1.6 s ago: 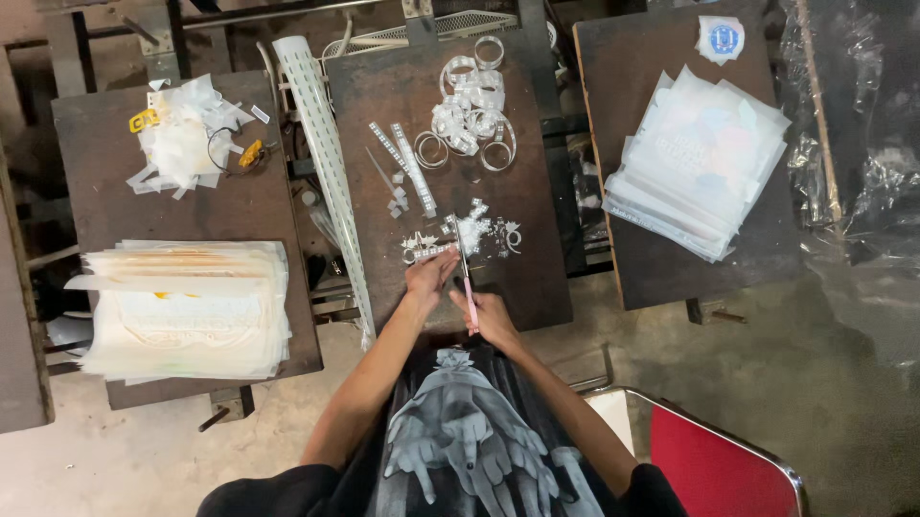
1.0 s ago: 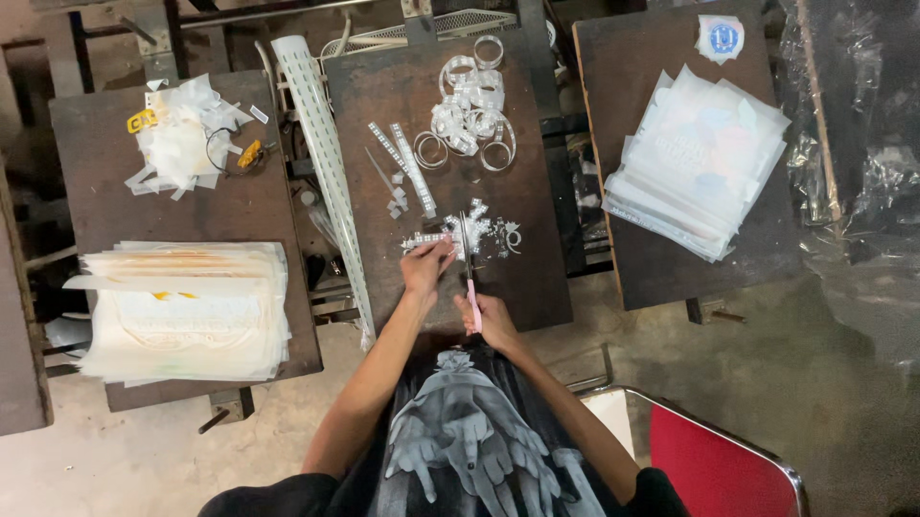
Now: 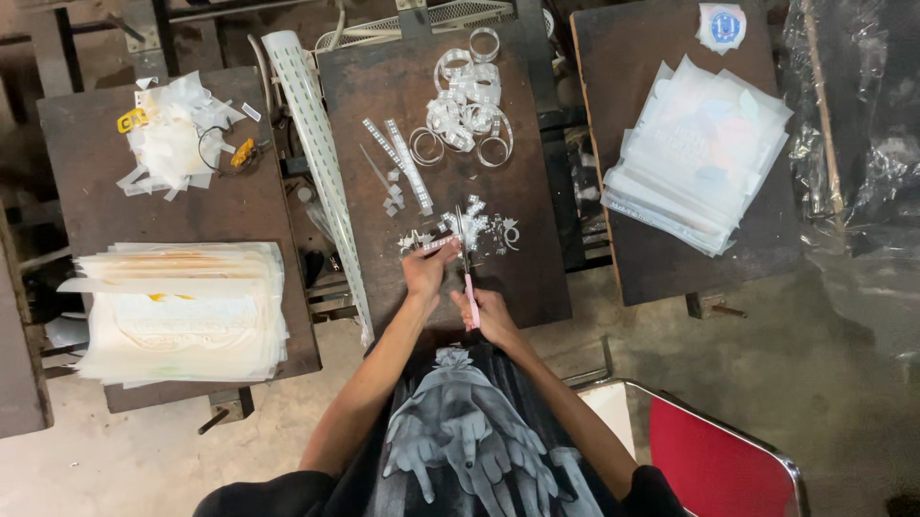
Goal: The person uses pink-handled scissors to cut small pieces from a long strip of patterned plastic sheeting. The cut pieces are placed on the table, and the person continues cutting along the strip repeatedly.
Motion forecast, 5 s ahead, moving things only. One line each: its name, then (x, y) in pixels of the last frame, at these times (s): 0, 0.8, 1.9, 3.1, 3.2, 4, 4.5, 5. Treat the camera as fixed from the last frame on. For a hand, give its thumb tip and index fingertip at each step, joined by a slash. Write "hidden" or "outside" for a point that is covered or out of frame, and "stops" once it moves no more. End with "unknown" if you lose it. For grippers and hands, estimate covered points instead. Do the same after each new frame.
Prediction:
patterned plastic strip: (436, 244) (435, 248) (419, 237) (438, 245) (438, 245) (440, 244) (436, 242) (434, 236)
left hand: (460, 240)/(453, 240) (457, 245)/(451, 247) (435, 236)/(433, 232) (461, 238)/(456, 240) (460, 238)/(456, 239) (458, 241)/(454, 242) (453, 240)/(448, 239) (445, 233)/(440, 228)

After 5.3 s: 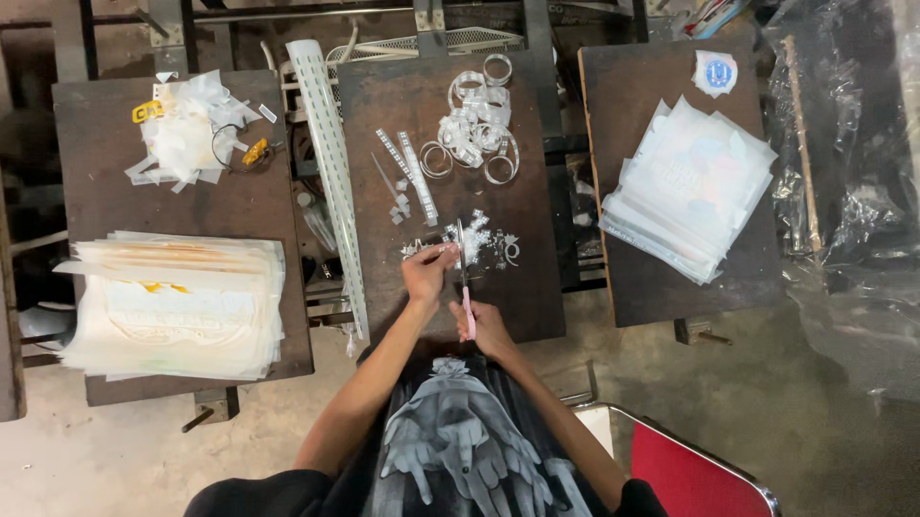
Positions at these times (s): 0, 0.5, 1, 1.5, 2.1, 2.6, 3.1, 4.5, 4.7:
patterned plastic strip: (441, 247) (446, 250) (448, 249) (449, 251) (449, 252) (443, 248) (447, 245) (460, 247) (459, 248)

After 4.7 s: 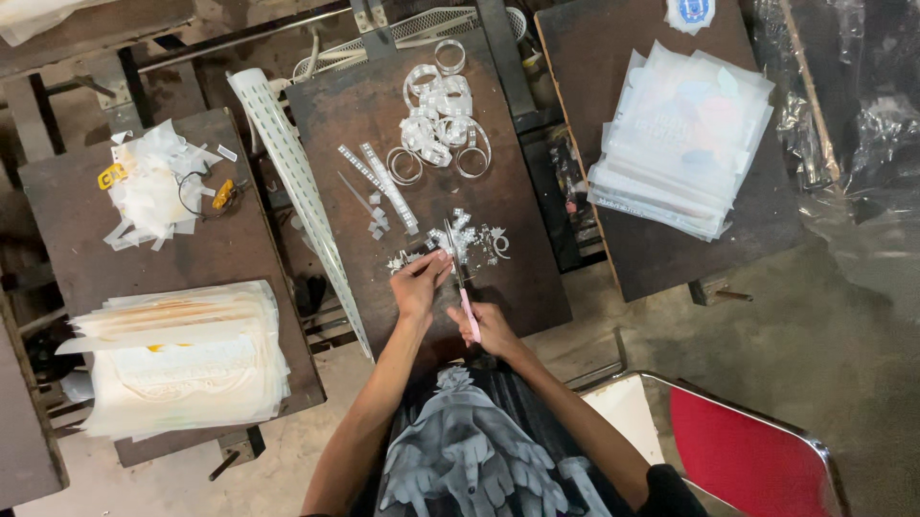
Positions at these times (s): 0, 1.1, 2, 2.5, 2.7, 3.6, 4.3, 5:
pink-handled scissors: (461, 287) (462, 289) (460, 292) (460, 290) (462, 287) (462, 288) (462, 288) (483, 280)
right hand: (448, 312)/(462, 329) (445, 310)/(462, 327) (444, 313)/(460, 330) (444, 311)/(457, 329) (447, 308)/(459, 326) (448, 309)/(462, 327) (447, 309)/(465, 325) (470, 298)/(478, 319)

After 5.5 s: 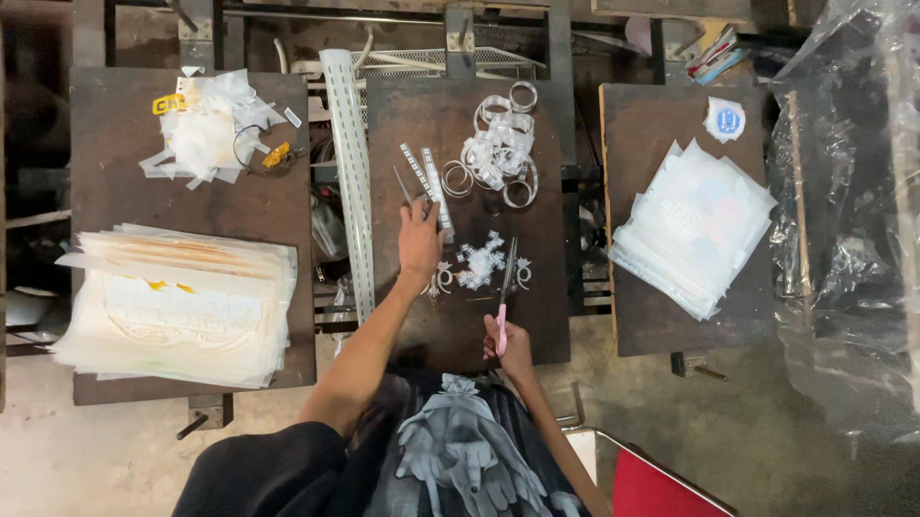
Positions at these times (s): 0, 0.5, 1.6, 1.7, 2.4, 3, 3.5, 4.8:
pink-handled scissors: (503, 302) (498, 300) (478, 239) (474, 223) (451, 239) (448, 240) (449, 230) (424, 241)
patterned plastic strip: (434, 180) (433, 185) (439, 197) (435, 197) (422, 229) (418, 234) (405, 233) (380, 218)
left hand: (446, 231)/(437, 208) (445, 222)/(438, 209) (442, 221)/(439, 219) (447, 230)/(445, 225) (437, 256)/(436, 252) (437, 264)/(436, 259) (430, 249)/(427, 248) (412, 212)/(405, 213)
right hand: (485, 315)/(489, 340) (479, 315)/(486, 338) (451, 259)/(451, 264) (446, 239)/(446, 247) (434, 265)/(443, 272) (431, 265)/(438, 278) (436, 256)/(441, 266) (409, 257)/(420, 290)

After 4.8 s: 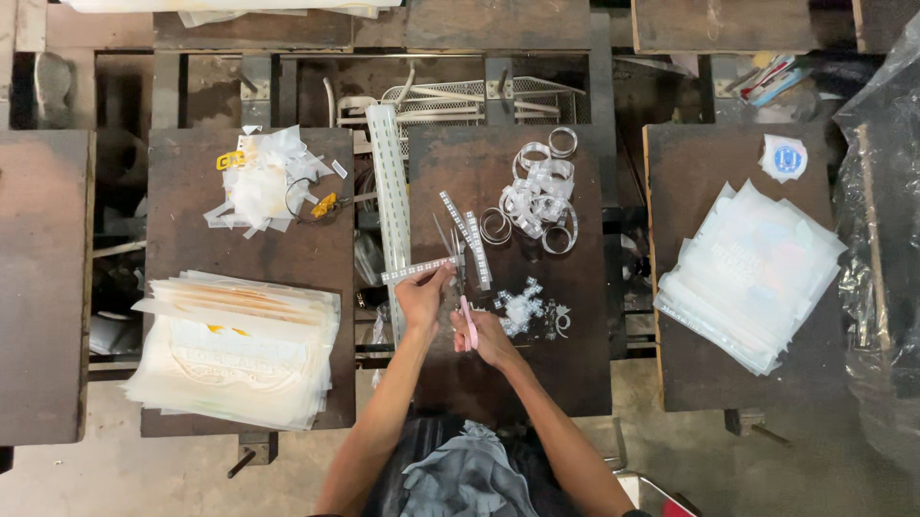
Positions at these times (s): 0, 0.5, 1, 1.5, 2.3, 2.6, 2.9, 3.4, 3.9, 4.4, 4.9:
pink-handled scissors: (463, 296) (464, 296) (462, 301) (492, 333) (520, 355) stops
patterned plastic strip: (420, 269) (420, 271) (419, 277) (444, 305) (483, 317) (481, 317) (481, 317) (481, 317) (480, 316) (474, 309) (485, 316)
left hand: (452, 265)/(444, 265) (453, 267)/(445, 266) (452, 271)/(444, 271) (471, 301)/(467, 300) (513, 317)/(506, 317) (512, 317)/(503, 317) (512, 317)/(504, 317) (511, 318)/(502, 318) (508, 317)/(500, 317) (497, 308)/(495, 310) (512, 316)/(502, 317)
right hand: (448, 312)/(458, 344) (450, 312)/(463, 339) (449, 317)/(462, 341) (474, 350)/(486, 372) (502, 371)/(513, 396) stops

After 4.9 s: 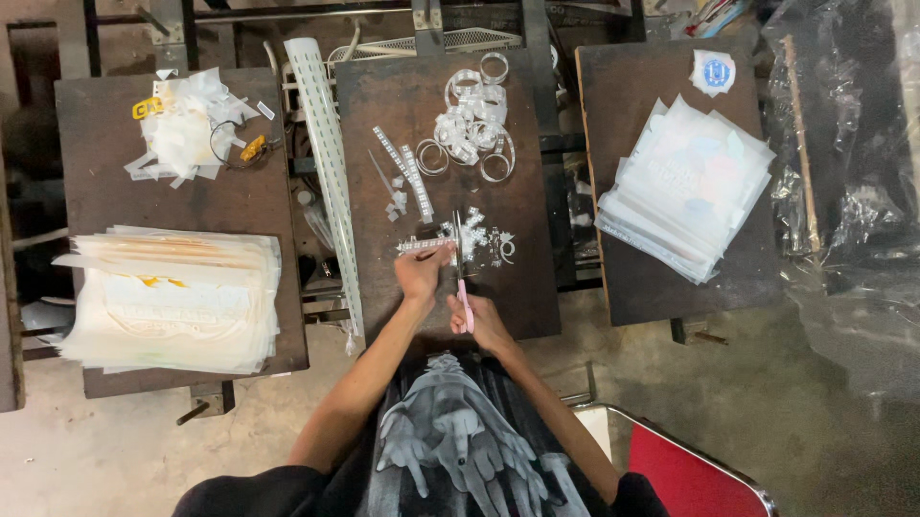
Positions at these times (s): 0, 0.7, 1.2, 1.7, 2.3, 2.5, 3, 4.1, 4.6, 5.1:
left hand: (453, 242)/(444, 245) (458, 244)/(450, 246) (458, 245)/(451, 246) (456, 243)/(450, 245) (453, 253)/(444, 253) (444, 246)/(441, 246) (435, 242)/(429, 244) (446, 237)/(438, 239) (454, 244)/(446, 244) (455, 244)/(446, 245)

